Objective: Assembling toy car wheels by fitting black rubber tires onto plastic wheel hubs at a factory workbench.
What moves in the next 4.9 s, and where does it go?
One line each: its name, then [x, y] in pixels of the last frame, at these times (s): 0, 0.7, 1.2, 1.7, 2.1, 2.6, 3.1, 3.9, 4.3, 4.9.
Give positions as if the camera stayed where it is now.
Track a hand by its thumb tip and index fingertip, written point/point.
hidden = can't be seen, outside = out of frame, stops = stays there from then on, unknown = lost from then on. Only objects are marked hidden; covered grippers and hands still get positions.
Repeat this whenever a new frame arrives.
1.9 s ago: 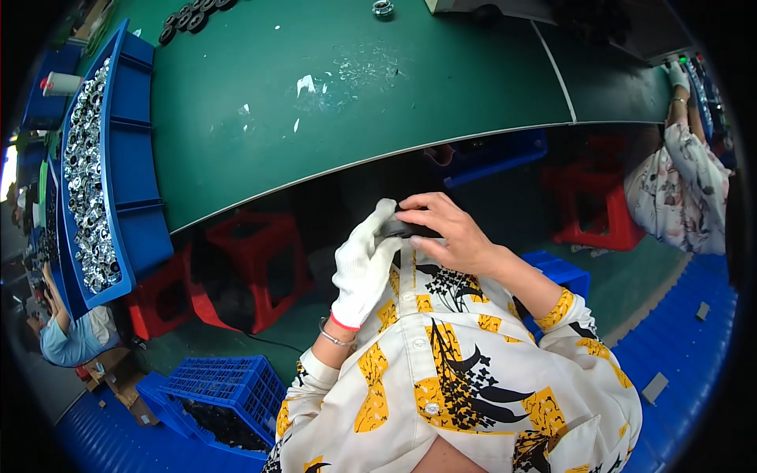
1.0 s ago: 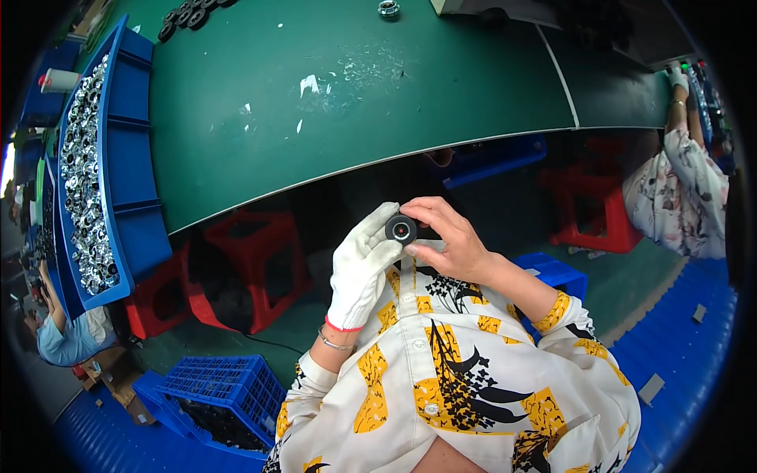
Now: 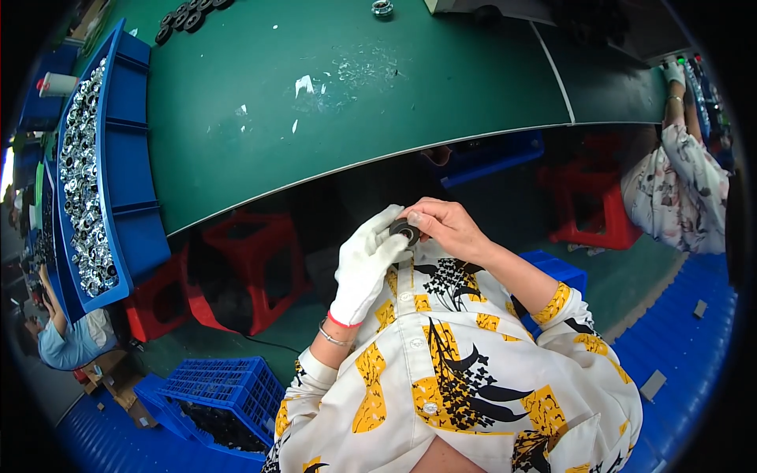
black toy wheel with chrome hub: [405, 232] [392, 192] [280, 1] outside stops
black rubber tire: [486, 15] [486, 15] [486, 15] [476, 30] [405, 190] [388, 214] stops
left hand: [401, 238]/[397, 209] [374, 220]/[379, 204] [388, 217]/[390, 199] [418, 217]/[417, 198] [395, 208]/[385, 165] [390, 235]/[376, 188] [371, 227]/[382, 207] [372, 229]/[380, 209] [369, 224]/[380, 208] [368, 223]/[379, 208]
right hand: [410, 220]/[400, 222] [412, 201]/[401, 182] [286, 36]/[284, 27] [484, 44]/[485, 29] [430, 203]/[430, 195] [409, 229]/[408, 221] [405, 206]/[393, 194] [403, 208]/[389, 196] stops

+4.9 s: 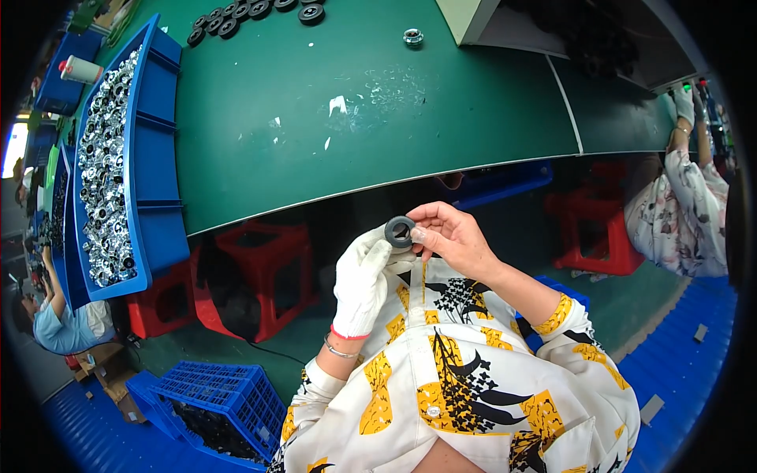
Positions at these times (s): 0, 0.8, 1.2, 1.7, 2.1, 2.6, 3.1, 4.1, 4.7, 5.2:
black rubber tire: [400, 232] [397, 236] [398, 237] [388, 236] [372, 227] [382, 222] [386, 223] [399, 247] stops
chrome wheel hub: [413, 38] [413, 38] [413, 38] [413, 38] [412, 40] [407, 129] [409, 178] [404, 253] stops
left hand: [384, 242]/[395, 228] [381, 241]/[394, 220] [390, 246]/[390, 221] [382, 247]/[381, 220] [364, 236]/[370, 210] [368, 231]/[380, 211] [374, 233]/[384, 212] [407, 257]/[396, 228] [398, 255]/[393, 231] [399, 252]/[397, 231]
right hand: [415, 232]/[407, 219] [408, 256]/[408, 232] [406, 254]/[404, 223] [410, 241]/[404, 217] [420, 41]/[416, 30] [416, 135]/[410, 116] [417, 187]/[416, 163] [420, 250]/[410, 233] [415, 256]/[405, 237] [414, 261]/[403, 235]

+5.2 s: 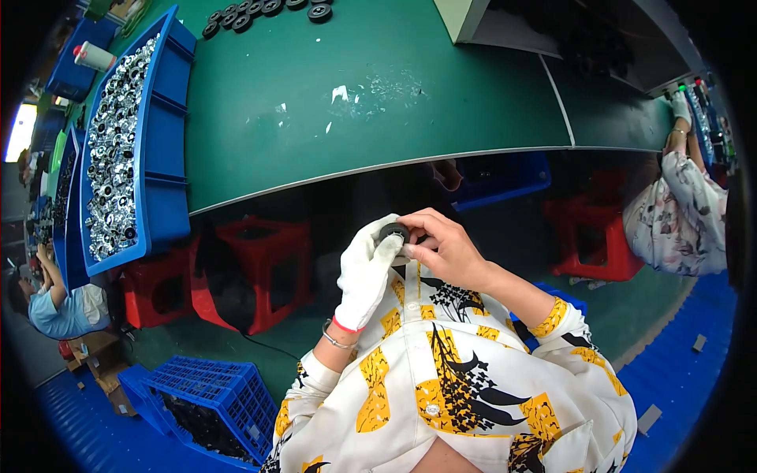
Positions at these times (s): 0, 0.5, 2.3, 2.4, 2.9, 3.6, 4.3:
black rubber tire: [394, 235] [410, 244] [442, 275] [451, 258] [424, 226] [407, 210] [306, 58]
chrome wheel hub: [396, 238] hidden [441, 275] [450, 256] [424, 226] [407, 209] [307, 59]
left hand: [395, 238]/[394, 219] [411, 249]/[412, 227] [445, 279]/[445, 255] [433, 263]/[439, 244] [417, 232]/[415, 210] [410, 233]/[392, 182] [296, 219]/[278, 177]
right hand: [410, 249]/[400, 222] [415, 261]/[420, 230] [428, 282]/[452, 261] [434, 268]/[457, 240] [421, 240]/[427, 203] [422, 215]/[428, 202] [319, 58]/[325, 42]

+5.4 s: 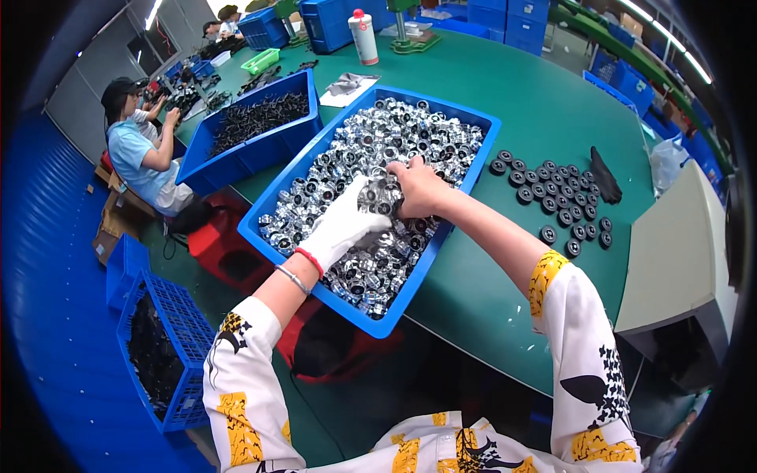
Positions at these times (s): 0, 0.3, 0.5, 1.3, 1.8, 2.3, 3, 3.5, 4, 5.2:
handful of chrome wheel hubs: [382, 195] [378, 201] [379, 193] [396, 156] [588, 308] [603, 323] [603, 339] [605, 334] stops
black rubber tire: hidden hidden hidden hidden hidden [656, 307] [656, 307] [656, 307] [656, 307] [556, 414]
left hand: [394, 225]/[377, 182] [366, 175]/[375, 176] [360, 159]/[376, 168] [384, 145]/[396, 139] [585, 308]/[588, 292] [602, 330]/[609, 316] [616, 329]/[621, 305] [615, 309]/[617, 296] [610, 314]/[618, 294] [538, 409]/[549, 383]
right hand: [408, 214]/[395, 172] [385, 196]/[398, 163] [373, 164]/[390, 159] [397, 137]/[404, 127] [595, 313]/[604, 301] [605, 338]/[616, 326] [591, 360]/[615, 346] [568, 374]/[574, 368] [638, 325]/[643, 314] [539, 419]/[544, 409]

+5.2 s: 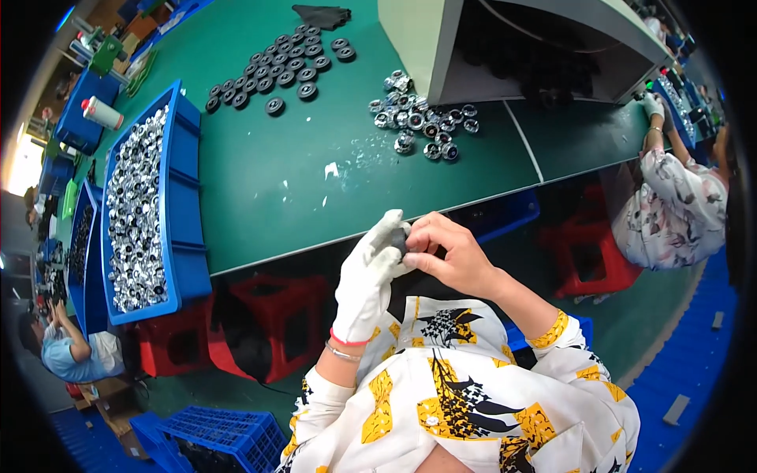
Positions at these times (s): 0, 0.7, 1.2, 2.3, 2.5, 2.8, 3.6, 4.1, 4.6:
black rubber tire: [400, 240] [380, 277] [385, 273] [382, 261] [383, 260] [385, 259] [384, 263] [364, 264] [373, 267]
left hand: [392, 249]/[391, 215] [363, 277]/[387, 244] [371, 275]/[385, 242] [376, 273]/[385, 255] [377, 272]/[386, 255] [378, 270]/[388, 255] [392, 284]/[365, 248] [351, 272]/[376, 244] [363, 275]/[380, 247]
right hand: [413, 256]/[408, 242] [401, 286]/[395, 274] [409, 277]/[402, 267] [403, 263]/[395, 250] [404, 263]/[396, 250] [405, 264]/[399, 250] [402, 268]/[398, 253] [403, 273]/[398, 261] [393, 285]/[391, 274]

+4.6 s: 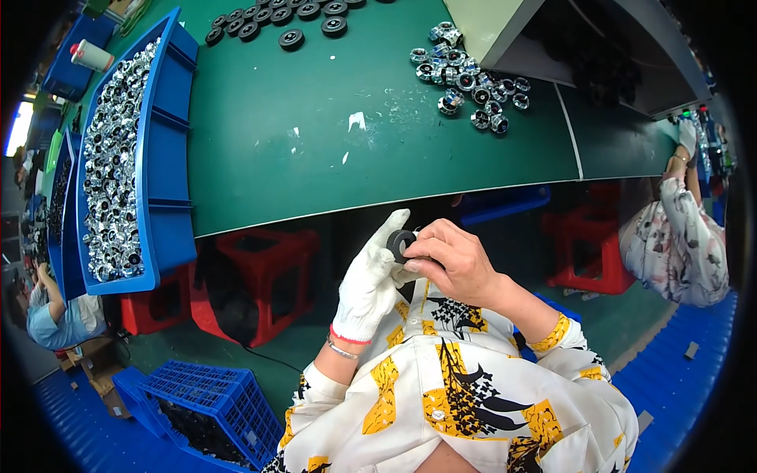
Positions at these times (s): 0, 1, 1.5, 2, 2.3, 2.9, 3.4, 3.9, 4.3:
chrome wheel hub: hidden hidden [440, 162] [406, 243] [403, 248] hidden hidden hidden [411, 249]
left hand: [385, 252]/[400, 216] [392, 245]/[398, 213] [384, 243]/[393, 210] [386, 246]/[396, 219] [404, 253]/[389, 219] [403, 261]/[398, 232] [413, 256]/[402, 233] [410, 249]/[406, 227] [406, 248]/[404, 225]
right hand: [413, 264]/[414, 252] [473, 111]/[462, 88] [451, 175]/[440, 150] [416, 256]/[414, 233] [417, 257]/[410, 235] [420, 263]/[417, 241] [418, 262]/[414, 245] [419, 259]/[411, 235] [417, 257]/[420, 225]

